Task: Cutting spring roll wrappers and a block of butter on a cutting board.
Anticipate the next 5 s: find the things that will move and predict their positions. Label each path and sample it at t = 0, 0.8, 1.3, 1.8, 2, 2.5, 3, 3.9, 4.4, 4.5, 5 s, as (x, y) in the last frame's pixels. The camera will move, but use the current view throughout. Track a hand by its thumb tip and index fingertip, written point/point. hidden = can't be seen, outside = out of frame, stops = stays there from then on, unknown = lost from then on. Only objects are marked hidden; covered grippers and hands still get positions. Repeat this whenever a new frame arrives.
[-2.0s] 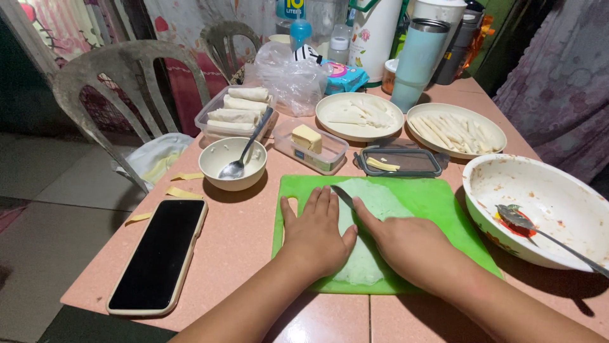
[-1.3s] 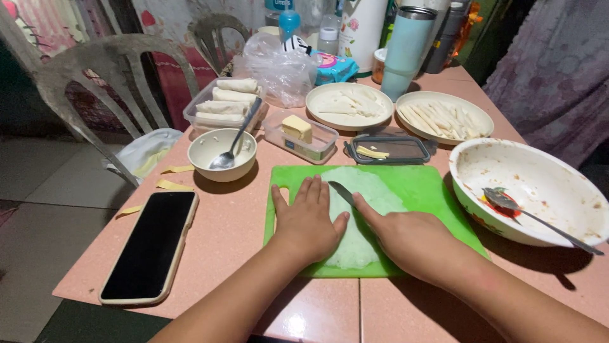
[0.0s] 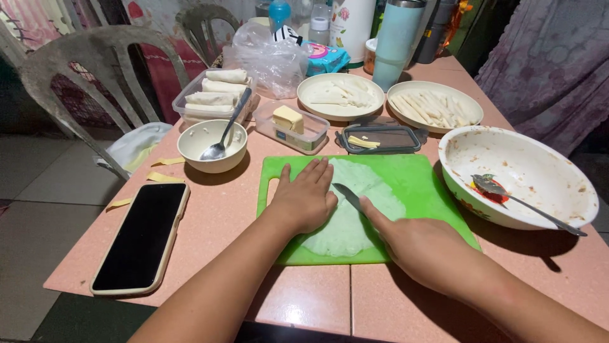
black-handled knife: (354, 200) (393, 240) (414, 259) (432, 274) (441, 246) (370, 160) (361, 152) (349, 172) (370, 156) (371, 156) (379, 150)
thin white spring roll wrapper: (347, 215) (347, 215) (347, 215) (347, 215) (347, 215) (348, 214) (337, 210) (321, 205) (310, 201) (308, 200) (298, 189)
left hand: (330, 196)/(327, 166) (332, 197)/(329, 167) (340, 197)/(329, 167) (338, 197)/(330, 166) (333, 189)/(328, 164) (331, 203)/(323, 188) (320, 184)/(318, 166) (302, 198)/(306, 170) (293, 192)/(299, 171) (292, 189)/(296, 169) (284, 176)/(283, 157)
right hand: (395, 242)/(361, 196) (438, 298)/(413, 244) (459, 319)/(433, 261) (483, 337)/(458, 275) (475, 296)/(457, 245) (376, 194)/(386, 173) (368, 188)/(377, 183) (361, 204)/(363, 192) (382, 187)/(384, 182) (381, 187)/(388, 183) (385, 185)/(390, 182)

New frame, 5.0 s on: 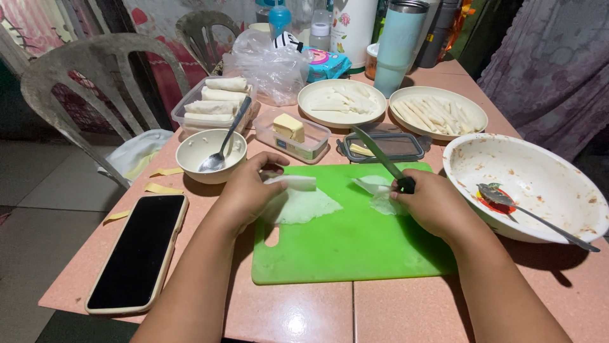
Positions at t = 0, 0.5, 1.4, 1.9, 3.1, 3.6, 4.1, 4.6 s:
black-handled knife: (384, 160) (401, 138) (390, 141) (393, 139) (414, 120) (410, 120) (417, 122) (363, 158)
thin white spring roll wrapper: (301, 201) (310, 192) (351, 207) (351, 207) (338, 98) (342, 94) stops
block of butter: (288, 128) (288, 128) (288, 128) (288, 128) hidden (294, 123) (331, 108) (340, 178)
small clear plastic container: (292, 138) (292, 138) (292, 138) (292, 138) (292, 138) (292, 138) (305, 140) (298, 126)
left hand: (286, 187)/(285, 168) (313, 177)/(315, 154) (387, 249)/(382, 223) (334, 149)/(320, 134) (308, 103)/(304, 94) (296, 143)/(285, 106) (345, 127)/(324, 69) (353, 204)/(332, 149)
right hand: (391, 197)/(396, 193) (390, 175)/(391, 171) (391, 175)/(393, 167) (393, 179)/(396, 169) (400, 158)/(401, 152) (399, 159)/(401, 153) (398, 156)/(397, 155) (373, 188)/(379, 191)

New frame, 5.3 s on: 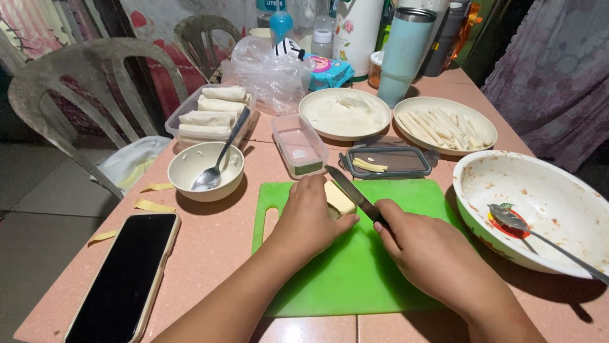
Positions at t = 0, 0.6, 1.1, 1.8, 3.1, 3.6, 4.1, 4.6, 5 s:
black-handled knife: (358, 197) (357, 201) (356, 203) (357, 210) (365, 214) (367, 218) (383, 234) (452, 206) (444, 189)
block of butter: (339, 199) (336, 200) (336, 203) (337, 206) (321, 185) (320, 190) (320, 196) (320, 201) (320, 201)
butter slice: hidden hidden hidden hidden (359, 192) (354, 192) (365, 186) (383, 183) (384, 217)
left hand: (355, 219)/(323, 174) (352, 218)/(322, 180) (351, 220)/(323, 184) (352, 222)/(323, 184) (343, 203)/(314, 174) (344, 194)/(330, 160) (362, 185)/(353, 181) (390, 165)/(380, 159) (374, 208)/(367, 192)
right hand: (375, 230)/(380, 212) (374, 235)/(384, 223) (374, 238)/(384, 228) (373, 242)/(384, 233) (382, 235)/(380, 238) (386, 243)/(386, 243) (419, 261)/(413, 242) (481, 245)/(473, 233) (466, 227)/(466, 216)

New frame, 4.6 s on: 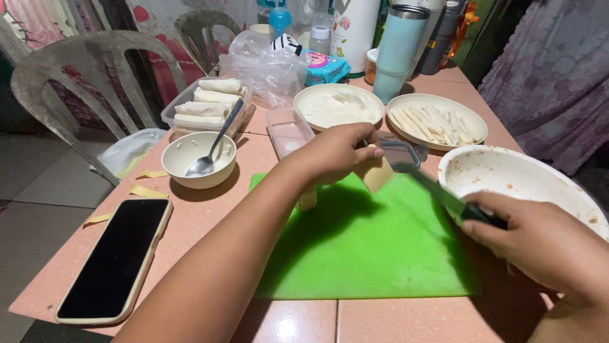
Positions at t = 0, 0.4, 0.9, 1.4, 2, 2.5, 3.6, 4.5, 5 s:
black-handled knife: (442, 194) (435, 178) (407, 179) (391, 198) (390, 199) (387, 201) stops
butter slice: (375, 171) (376, 205) (382, 203) (376, 199) stops
left hand: (382, 153)/(373, 148) (366, 196)/(360, 181) (404, 257)/(377, 197) (406, 260)/(375, 199) (405, 259)/(375, 199) (405, 259)/(375, 198) (405, 258)/(368, 196) stops
right hand: (468, 231)/(462, 221) (454, 215)/(456, 205) (426, 215)/(437, 205) (415, 233)/(420, 219) (416, 235)/(421, 220) (429, 245)/(413, 217) (418, 244)/(416, 221) (411, 239)/(413, 218) (408, 239)/(414, 228)

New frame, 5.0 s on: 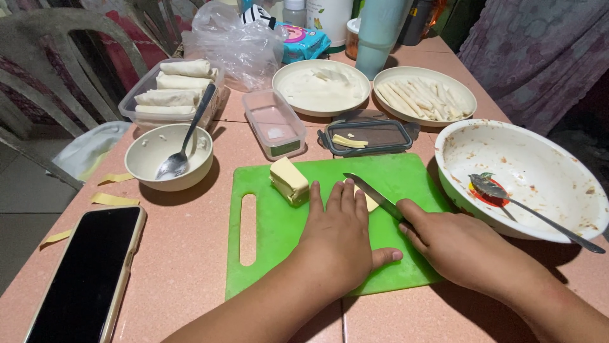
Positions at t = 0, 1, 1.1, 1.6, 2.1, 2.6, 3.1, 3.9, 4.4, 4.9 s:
right hand: (402, 232)/(407, 219) (403, 234)/(405, 214) (402, 234)/(404, 216) (411, 239)/(402, 217) (402, 232)/(404, 212) (397, 233)/(401, 218) (420, 248)/(405, 218) (397, 235)/(400, 218) (408, 244)/(398, 218) (400, 230)/(403, 209)

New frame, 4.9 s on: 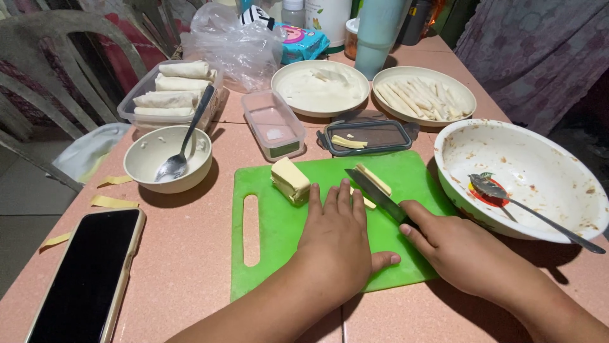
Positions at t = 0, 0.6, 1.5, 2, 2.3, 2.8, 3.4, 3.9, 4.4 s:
black-handled knife: (376, 193) (371, 198) (393, 196) (396, 177) (386, 179) (376, 181) (375, 177) (377, 173) (401, 147)
butter slice: (371, 184) (371, 184) (373, 180) (389, 161) (383, 164) (357, 172) (345, 175) (346, 175) (332, 136)
right hand: (400, 231)/(403, 210) (397, 235)/(399, 220) (420, 246)/(413, 203) (416, 228)/(439, 199) (400, 227)/(424, 207) (390, 231)/(409, 209) (428, 235)/(409, 176) (425, 226)/(414, 177) (418, 215)/(434, 165)

